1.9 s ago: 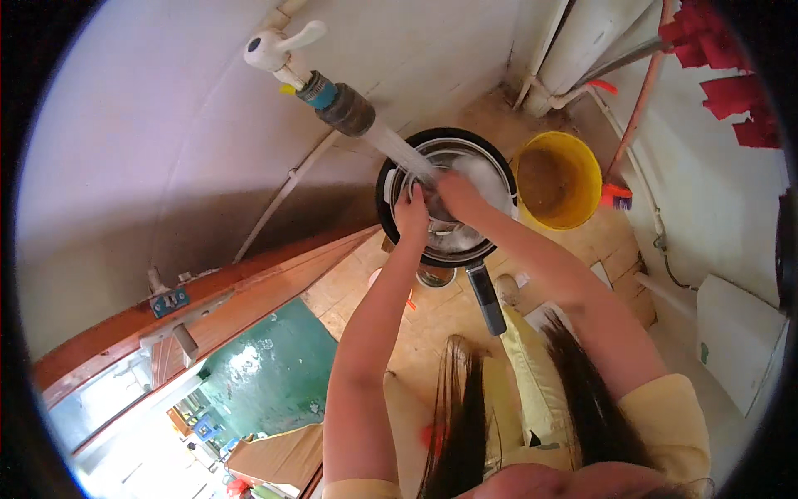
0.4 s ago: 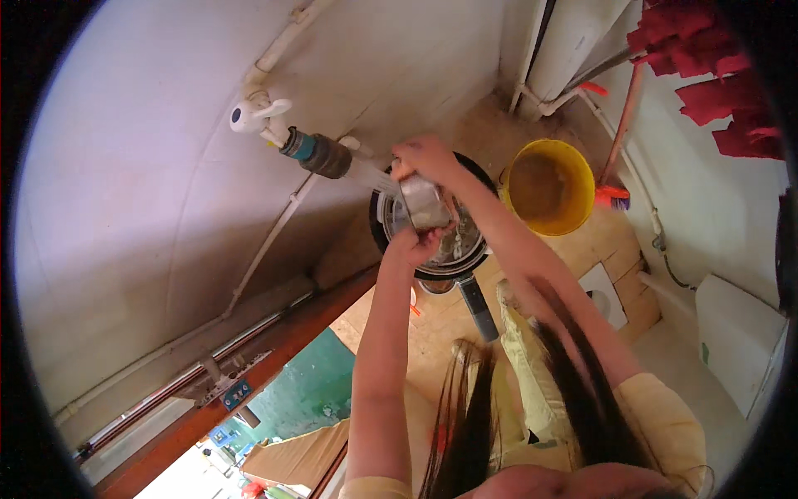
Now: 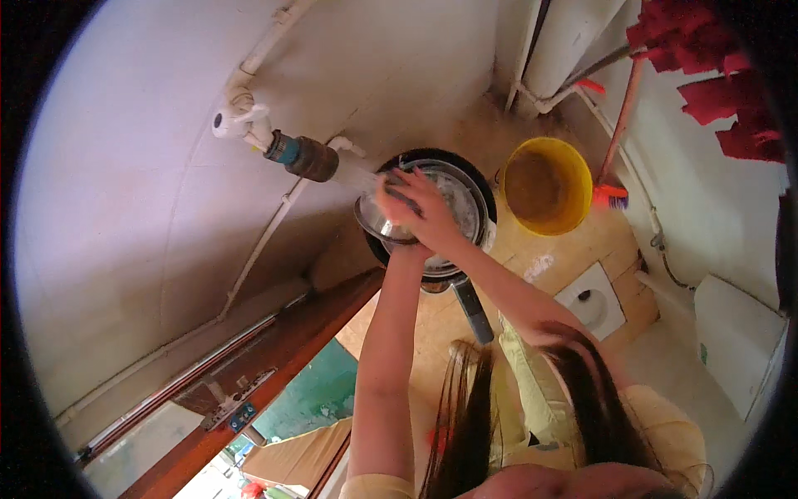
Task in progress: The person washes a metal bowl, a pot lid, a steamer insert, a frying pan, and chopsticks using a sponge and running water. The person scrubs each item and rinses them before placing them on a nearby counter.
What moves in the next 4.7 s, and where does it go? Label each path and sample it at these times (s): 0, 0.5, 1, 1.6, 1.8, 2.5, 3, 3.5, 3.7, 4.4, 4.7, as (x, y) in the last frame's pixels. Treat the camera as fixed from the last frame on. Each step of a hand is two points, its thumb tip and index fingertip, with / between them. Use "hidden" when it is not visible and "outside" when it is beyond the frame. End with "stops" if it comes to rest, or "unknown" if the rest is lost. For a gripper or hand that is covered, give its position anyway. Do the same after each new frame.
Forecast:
small steel bowl: (385, 216) (384, 191) (402, 179) (411, 169) (403, 170) (394, 172) (409, 159) (407, 187) (387, 200) (376, 291) (415, 294)
wide shallow steel dish: (439, 224) (439, 224) (439, 224) (439, 224) (439, 224) (439, 224) (439, 224) (439, 224) (439, 224) (439, 224) (430, 211)
orange and dark scrub sponge: (397, 198) (413, 187) (422, 219) (402, 181) (391, 192) (392, 205) (399, 204) (409, 185) (413, 179) (442, 173) (448, 174)
left hand: (401, 191)/(421, 198) (400, 176)/(407, 172) (391, 191)/(393, 183) (387, 181)/(381, 177) (375, 180)/(373, 173) (365, 181)/(352, 165) (400, 182)/(409, 170) (404, 207)/(412, 197) (391, 215)/(385, 207) (374, 314)/(346, 303) (410, 314)/(391, 308)
right hand: (396, 204)/(397, 181) (406, 210)/(413, 181) (415, 166)/(397, 174) (409, 193)/(404, 181) (383, 208)/(380, 195) (399, 224)/(385, 216) (414, 230)/(400, 215) (409, 162)/(397, 169) (415, 202)/(410, 201) (450, 181)/(450, 168) (458, 178)/(454, 166)

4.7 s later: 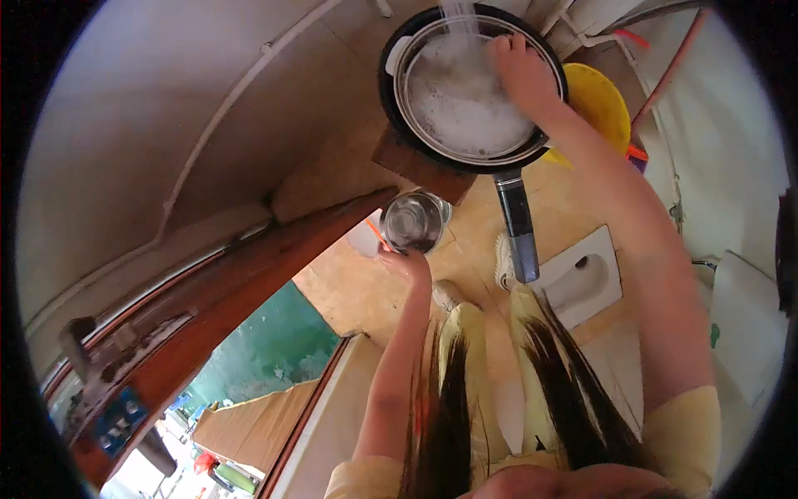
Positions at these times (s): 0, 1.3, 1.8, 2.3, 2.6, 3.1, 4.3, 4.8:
small steel bowl: (413, 222) (430, 209) stops
wide shallow steel dish: (468, 90) (519, 34) (450, 83) (424, 65) (430, 64) (442, 78) (419, 67) (451, 59)
orange and dark scrub sponge: (496, 52) (591, 19) (436, 113) (459, 95) (441, 20) (477, 26) (459, 47) outside
left hand: (404, 248)/(379, 238) (441, 134)/(430, 123) (391, 73)/(395, 68) (366, 58)/(365, 57) (380, 48)/(375, 48) (374, 34)/(393, 48) (360, 52)/(371, 51) (406, 40)/(393, 33)
right hand: (509, 61)/(508, 43) (583, 18)/(591, 12) (442, 127)/(435, 118) (460, 100)/(450, 92) (429, 35)/(427, 20) (485, 26)/(485, 17) (458, 64)/(454, 48) (441, 7)/outside

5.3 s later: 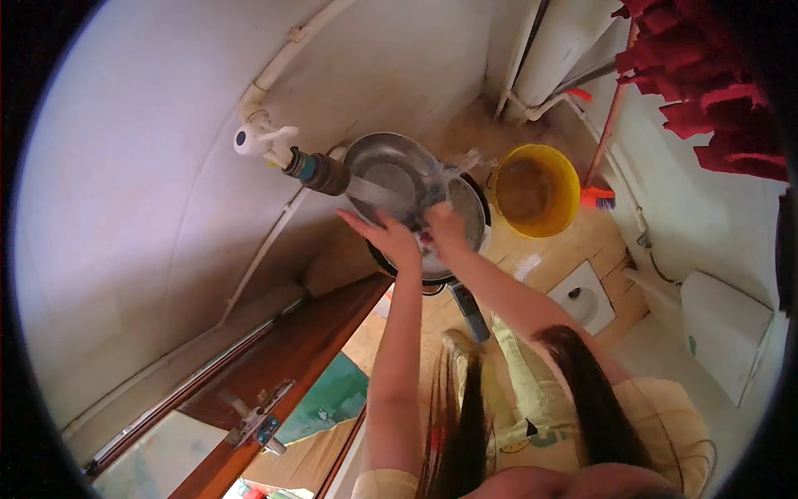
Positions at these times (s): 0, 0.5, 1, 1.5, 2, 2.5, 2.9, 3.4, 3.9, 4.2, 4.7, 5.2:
wide shallow steel dish: (394, 182) (390, 154) (378, 169) (387, 203) (395, 197) (419, 212) (402, 220) (382, 205) (381, 209) (402, 226) (401, 198) (417, 193)
orange and dark scrub sponge: (428, 222) (417, 149) (358, 189) (390, 215) (386, 177) (402, 140) (346, 199) (438, 207) (407, 193) (359, 191) (435, 224) (470, 186)
left hand: (378, 207)/(346, 205) (408, 196)/(407, 178) (371, 183)/(367, 177) (358, 204)/(358, 195) (341, 200)/(361, 186) (361, 215)/(378, 203) (394, 224)/(390, 206) (353, 226)/(358, 211) (353, 228)/(361, 211) (362, 234)/(374, 219) (415, 225)/(412, 210) (453, 233)/(436, 202)
right hand: (427, 213)/(429, 213) (415, 162)/(414, 151) (363, 174)/(358, 162) (389, 215)/(388, 197) (381, 206)/(383, 183) (391, 148)/(396, 153) (347, 200)/(355, 192) (431, 207)/(435, 188) (404, 210)/(402, 193) (361, 197)/(358, 189) (437, 200)/(417, 210) (456, 181)/(467, 181)

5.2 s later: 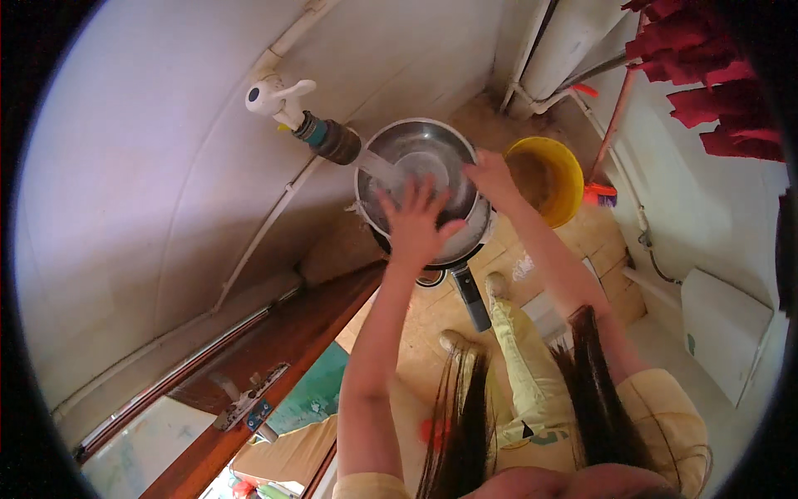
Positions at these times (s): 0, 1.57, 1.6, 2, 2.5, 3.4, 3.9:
wide shallow steel dish: (418, 177) (401, 143) (396, 141) (413, 118) (368, 174) (350, 269) (371, 351)
perforated steel steamer insert: (433, 217) (433, 217) (433, 217) (435, 207) (425, 210) (426, 225) (419, 238)
orange and dark scrub sponge: (471, 171) (418, 120) (419, 129) (458, 173) hidden hidden hidden
left hand: (454, 217)/(437, 186) (365, 141)/(368, 136) (362, 139)/(365, 135) (389, 136)/(387, 104) (341, 207)/(354, 181) (347, 289)/(350, 280) (372, 365)/(364, 352)
right hand: (457, 166)/(468, 166) (415, 135)/(410, 125) (426, 139)/(420, 129) (462, 182)/(460, 166) (464, 178)/(463, 161) (476, 192)/(472, 186) (502, 182)/(499, 175)

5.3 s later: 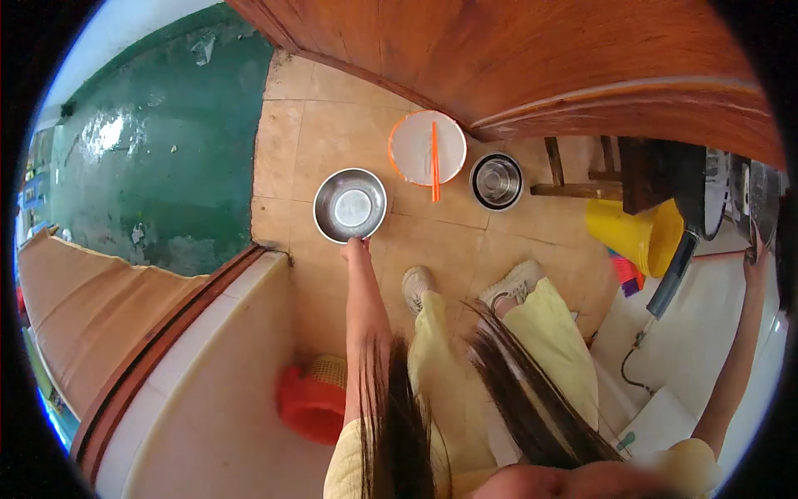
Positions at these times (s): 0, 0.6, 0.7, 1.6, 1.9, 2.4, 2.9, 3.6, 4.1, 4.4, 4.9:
perforated steel steamer insert: (746, 200) (749, 195) (762, 178) (762, 181) (765, 195) (771, 178) hidden hidden hidden hidden hidden
orange and dark scrub sponge: hidden hidden hidden (726, 193) (732, 126) (758, 143) (734, 169) (740, 193) (776, 211) hidden (742, 110)
left hand: (360, 236)/(354, 235) (517, 231)/(523, 235) (661, 258)/(648, 246) (756, 134)/(738, 112) (754, 148)/(738, 126) unknown
right hand: (754, 246)/(756, 227) (742, 236)/(734, 220) (752, 236)/(744, 215) (728, 218)/(722, 205) (730, 129)/(734, 122) (761, 146)/(756, 136) (738, 185)/(727, 182) (743, 195)/(740, 192) (775, 215)/(775, 212) unknown

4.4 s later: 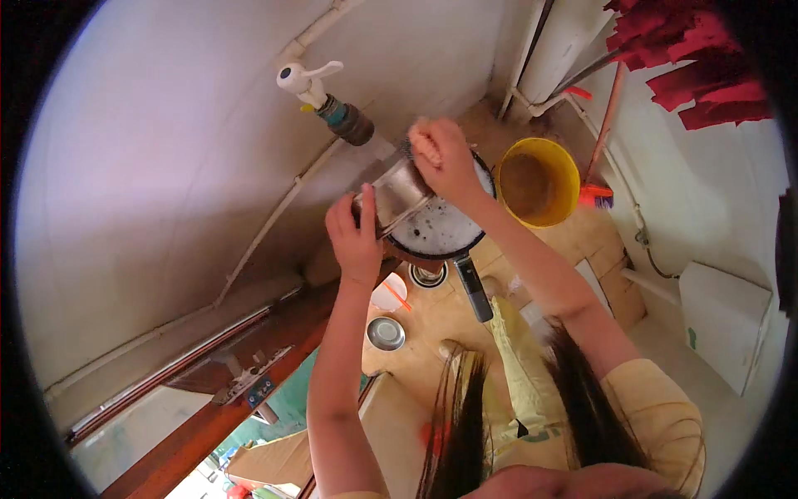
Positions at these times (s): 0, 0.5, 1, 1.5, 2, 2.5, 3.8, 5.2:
perforated steel steamer insert: (401, 193) (353, 253) (349, 304) (346, 407) (272, 437) (245, 457) outside hidden
orange and dark scrub sponge: (424, 146) (376, 157) (445, 138) (491, 218) (561, 267) hidden hidden (454, 200)
left hand: (369, 229)/(369, 191) (346, 297)/(318, 284) (357, 313)/(336, 310) (353, 394)/(350, 388) (290, 440)/(291, 439) (272, 456)/(273, 454) (247, 422)/(243, 428) (429, 196)/(430, 199)
right hand: (419, 146)/(427, 128) (373, 141)/(371, 143) (434, 134)/(431, 139) (487, 194)/(493, 203) (556, 269)/(553, 248) (499, 307)/(504, 296) (529, 397)/(528, 394) (453, 195)/(448, 191)

